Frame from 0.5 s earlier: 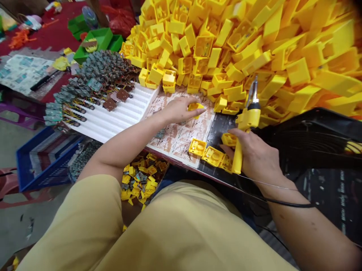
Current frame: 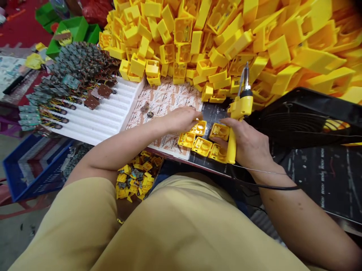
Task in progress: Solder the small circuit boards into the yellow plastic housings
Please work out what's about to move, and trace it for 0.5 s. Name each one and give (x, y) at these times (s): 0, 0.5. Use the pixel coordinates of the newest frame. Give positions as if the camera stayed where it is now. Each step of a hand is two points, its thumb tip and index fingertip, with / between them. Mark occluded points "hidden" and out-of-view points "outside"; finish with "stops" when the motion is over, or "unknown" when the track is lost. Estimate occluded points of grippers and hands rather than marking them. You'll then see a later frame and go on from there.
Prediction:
left hand: (197, 122)/(200, 121) (147, 69)/(152, 64)

